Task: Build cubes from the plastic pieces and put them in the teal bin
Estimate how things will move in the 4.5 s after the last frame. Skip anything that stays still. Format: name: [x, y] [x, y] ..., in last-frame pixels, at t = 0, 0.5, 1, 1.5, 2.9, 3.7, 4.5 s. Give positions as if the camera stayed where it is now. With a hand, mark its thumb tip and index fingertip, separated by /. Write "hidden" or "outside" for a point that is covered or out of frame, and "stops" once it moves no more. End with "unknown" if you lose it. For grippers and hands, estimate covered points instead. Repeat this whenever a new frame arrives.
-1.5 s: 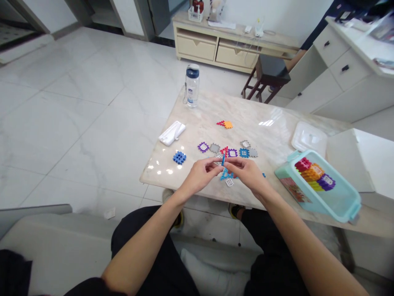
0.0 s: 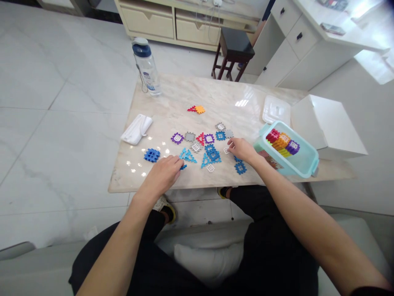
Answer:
blue square plastic piece: [183, 167] [191, 175] stops
blue square plastic piece: [210, 150] [210, 151] [209, 140] [184, 155] [164, 171] stops
blue square plastic piece: [214, 155] [214, 155] [214, 155] [214, 155] [214, 155] [213, 150] [177, 160]
left hand: [177, 170]/[182, 169] [188, 183]/[192, 173] [188, 167]/[188, 158] [186, 163]/[180, 152] [162, 179]/[167, 176] [154, 159]/[158, 156] [178, 168]/[174, 154]
right hand: [230, 149]/[228, 145] [217, 159]/[210, 152] [210, 143]/[210, 140] [184, 156]/[186, 156] [216, 136]/[216, 137] [212, 155]/[212, 147] [179, 158]/[177, 159]

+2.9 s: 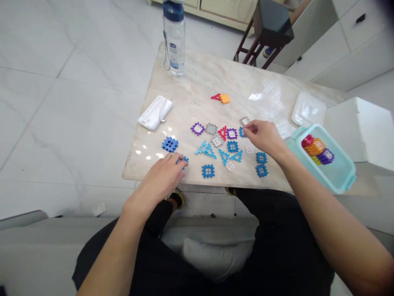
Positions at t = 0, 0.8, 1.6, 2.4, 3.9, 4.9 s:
blue square plastic piece: [232, 146] [234, 145] [202, 153] [192, 141] [184, 159] [186, 158]
left hand: [182, 171]/[187, 168] [179, 150]/[182, 146] [204, 162]/[200, 146] [199, 153]/[190, 139] [186, 165]/[181, 161] [187, 163]/[182, 155]
right hand: [246, 131]/[244, 132] [234, 151]/[235, 143] [207, 152]/[203, 153] [192, 147]/[197, 153] [221, 156]/[225, 152] [227, 155]/[230, 153]

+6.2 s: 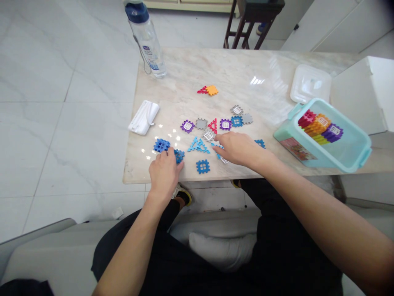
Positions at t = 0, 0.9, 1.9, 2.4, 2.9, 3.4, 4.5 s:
left hand: [180, 161]/[173, 154] [180, 160]/[172, 152] [181, 159]/[173, 151] [181, 159]/[173, 153] [186, 154]/[176, 148] [203, 141]/[199, 138] [212, 142]/[210, 138]
right hand: [215, 146]/[218, 143] [215, 145]/[219, 141] [218, 142]/[222, 139] [219, 142]/[224, 136] [245, 133]/[250, 131] [257, 160]/[267, 152] [242, 200]/[243, 200]

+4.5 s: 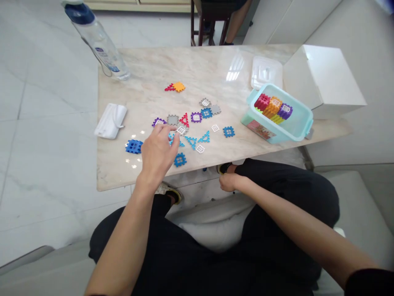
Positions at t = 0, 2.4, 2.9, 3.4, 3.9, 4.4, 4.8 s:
blue square plastic piece: hidden hidden [201, 183] [200, 188] [172, 127] [195, 125] [202, 139]

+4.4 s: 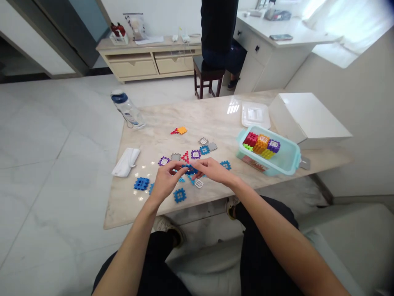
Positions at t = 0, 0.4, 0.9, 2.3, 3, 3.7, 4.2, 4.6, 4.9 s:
blue square plastic piece: [190, 169] [196, 180] [225, 164] [226, 164] [225, 165] [184, 159] [177, 164] [180, 169] [182, 167]
blue square plastic piece: [225, 165] [225, 165] [225, 165] [225, 166] [225, 166] [184, 160] [176, 166] [179, 170] [181, 168]
left hand: [189, 168]/[188, 167] [195, 176]/[194, 171] [182, 165]/[181, 164] [187, 165]/[187, 166] [186, 166]/[186, 166] [185, 164]/[180, 162] [178, 166]/[177, 166] [181, 170]/[181, 170] [144, 158]/[150, 159]
right hand: [188, 166]/[189, 174] [198, 189]/[194, 179] [225, 166]/[234, 161] [223, 169]/[231, 163] [224, 169]/[229, 164] [183, 167]/[183, 153] [181, 173]/[171, 157] [184, 175]/[177, 165] [184, 173]/[181, 164]

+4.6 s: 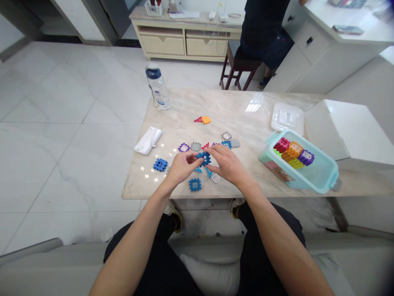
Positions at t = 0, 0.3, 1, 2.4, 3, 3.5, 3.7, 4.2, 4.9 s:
blue square plastic piece: [172, 175] [172, 175] [172, 175] [174, 178] [174, 176] [185, 157] [198, 158] [220, 158] [209, 167]
blue square plastic piece: [172, 173] [172, 173] [172, 173] [174, 176] [174, 175] [185, 156] [199, 157] [219, 158] [209, 166]
blue square plastic piece: [204, 159] [205, 157] [172, 174] [174, 174] [174, 173] [185, 154] [199, 156] [220, 156] [209, 164]
blue square plastic piece: [204, 160] [205, 158] [172, 174] [174, 175] [174, 174] [185, 155] [199, 157] [220, 157] [209, 165]
left hand: [206, 160]/[204, 159] [173, 140]/[176, 142] [131, 140]/[144, 144] [133, 143]/[141, 144] [134, 143]/[142, 143] [164, 144]/[168, 147] [189, 147]/[192, 152] [221, 150]/[220, 154] [216, 160]/[214, 166]
right hand: [206, 165]/[201, 154] [206, 164]/[204, 153] [174, 180]/[177, 172] [174, 181]/[178, 173] [172, 180]/[179, 174] [182, 164]/[191, 155] [192, 166]/[202, 154] [215, 166]/[223, 154] [206, 173]/[213, 165]

